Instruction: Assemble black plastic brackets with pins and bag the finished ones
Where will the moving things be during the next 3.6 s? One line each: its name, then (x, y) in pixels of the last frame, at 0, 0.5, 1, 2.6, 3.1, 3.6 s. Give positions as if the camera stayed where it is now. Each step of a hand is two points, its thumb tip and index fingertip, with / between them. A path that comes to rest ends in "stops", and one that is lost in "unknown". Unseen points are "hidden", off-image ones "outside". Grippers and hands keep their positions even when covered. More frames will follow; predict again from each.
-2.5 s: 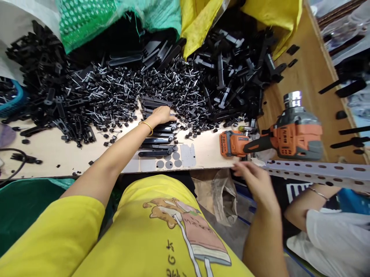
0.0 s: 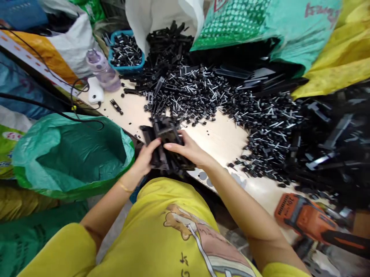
bunch of folded black brackets: (166, 145) (113, 170) (118, 179) hidden (126, 168) (126, 168)
open green woven sack: (74, 155) (74, 155) (77, 186) (71, 164) (92, 158) (89, 154)
small bundle of folded black brackets: hidden hidden hidden (121, 143) (167, 121) (125, 118)
left hand: (160, 139)/(163, 139) (100, 162)/(111, 163) (131, 205)/(139, 198) (101, 106)/(101, 106) (136, 113)/(133, 106) unknown
right hand: (165, 144)/(170, 135) (97, 159)/(105, 162) (108, 176)/(115, 171) (120, 158)/(125, 144) (159, 123)/(163, 118) (120, 126)/(127, 115)

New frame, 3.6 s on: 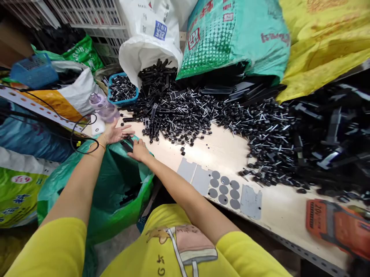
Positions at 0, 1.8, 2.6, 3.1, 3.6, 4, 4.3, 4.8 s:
open green woven sack: (97, 189) (116, 181) (107, 175) stops
black plastic channel arm: hidden hidden hidden hidden hidden (231, 115) (236, 153) (231, 168)
right hand: (125, 153)/(130, 142) (158, 182)/(160, 184) unknown

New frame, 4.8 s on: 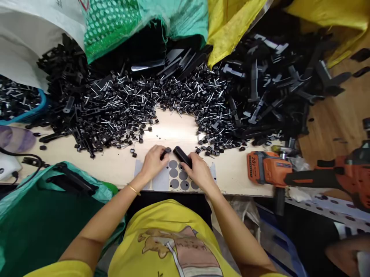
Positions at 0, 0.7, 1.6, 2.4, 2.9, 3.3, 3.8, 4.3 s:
black plastic channel arm: (183, 157) (181, 156) (184, 152) (183, 152) (183, 154) (184, 153) (184, 151) (183, 150)
short black ball-end link: (165, 153) (171, 153) (175, 149) (174, 149) (174, 150) (175, 147) (177, 145) (175, 144)
left hand: (162, 151)/(163, 147) (173, 155)/(172, 148) (175, 150)/(176, 145) (174, 150)/(175, 145) (175, 153)/(174, 147) (178, 151)/(180, 147) (177, 145)/(181, 138) (178, 144)/(182, 140)
right hand: (185, 160)/(187, 160) (181, 162)/(180, 150) (184, 158)/(181, 146) (184, 159)/(181, 143) (183, 161)/(180, 145) (183, 160)/(181, 144) (183, 158)/(182, 138) (184, 157)/(182, 137)

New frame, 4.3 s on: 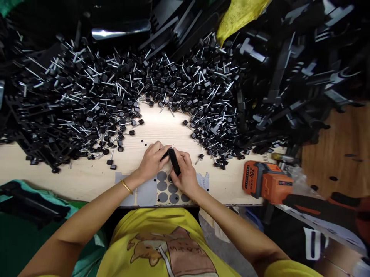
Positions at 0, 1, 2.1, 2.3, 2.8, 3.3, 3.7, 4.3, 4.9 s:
black plastic channel arm: (174, 162) (159, 163) (150, 174) (152, 172) (158, 198) (160, 202) (162, 207) (163, 202) (152, 180)
short black ball-end link: (165, 155) hidden (136, 192) (141, 198) (167, 231) (166, 235) (167, 244) (164, 238) (139, 208)
black forked bracket arm: hidden hidden (212, 212) (215, 203) (195, 198) (188, 200) (177, 193) (191, 208) (188, 197)
left hand: (168, 154)/(173, 148) (161, 165)/(165, 164) (185, 198)/(182, 186) (161, 172)/(164, 163) (162, 191)/(164, 181) (162, 195)/(163, 184) (163, 200)/(165, 191) (161, 199)/(165, 190) (157, 182)/(162, 176)
right hand: (174, 170)/(173, 147) (242, 122)/(248, 112) (199, 190)/(193, 189) (204, 177)/(194, 179) (184, 170)/(177, 170) (176, 175)/(175, 177) (168, 174)/(168, 181) (184, 177)/(175, 188) (211, 175)/(191, 169)

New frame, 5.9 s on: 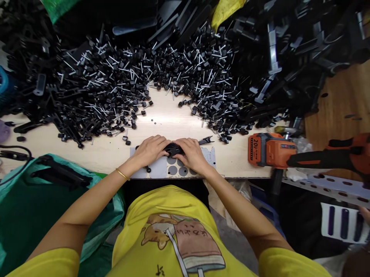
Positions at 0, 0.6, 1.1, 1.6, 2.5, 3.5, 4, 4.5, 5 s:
black plastic channel arm: (163, 148) (163, 145) (163, 145) (156, 146) (163, 144) (165, 144) (165, 145) (168, 142) (168, 142)
short black ball-end link: (147, 167) (148, 157) (148, 157) (148, 159) (146, 155) (147, 157) (151, 161) (153, 157) (150, 163)
black forked bracket arm: (191, 145) (190, 154) (190, 154) (190, 154) (190, 154) (195, 155) (196, 149) (199, 149) (195, 148)
metal pin with black knob: hidden hidden (192, 135) (162, 138) (191, 143) hidden hidden hidden hidden
left hand: (169, 153)/(171, 143) (143, 115)/(147, 112) (141, 140)/(137, 134) (151, 151)/(146, 141) (135, 140)/(134, 130) (148, 143)/(152, 136) (151, 151)/(151, 139) (153, 146)/(153, 139) (164, 149)/(167, 136)
right hand: (174, 154)/(172, 144) (191, 108)/(187, 109) (189, 138)/(192, 133) (162, 139)/(159, 136) (190, 144)/(191, 140) (185, 151)/(178, 144) (183, 156)/(184, 143) (178, 151)/(184, 136) (178, 152)/(177, 136)

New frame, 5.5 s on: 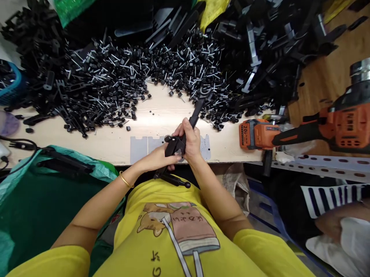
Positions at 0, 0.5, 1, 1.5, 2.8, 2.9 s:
black plastic channel arm: (169, 152) (165, 160) (163, 161) (161, 162) (163, 157) (163, 158)
short black ball-end link: (175, 181) (164, 186) (157, 187) (163, 186) (168, 180) (171, 182)
black forked bracket arm: (194, 119) (185, 130) (182, 131) (187, 130) (192, 118) (184, 117)
left hand: (180, 158)/(177, 155) (167, 166)/(169, 165) (171, 167)/(171, 164) (167, 145)/(173, 159) (167, 139)/(175, 136) (167, 139)/(175, 135)
right hand: (184, 119)/(180, 135) (173, 129)/(176, 144) (171, 130)/(175, 145) (176, 126)/(176, 143) (175, 120)/(172, 138) (171, 119)/(170, 137)

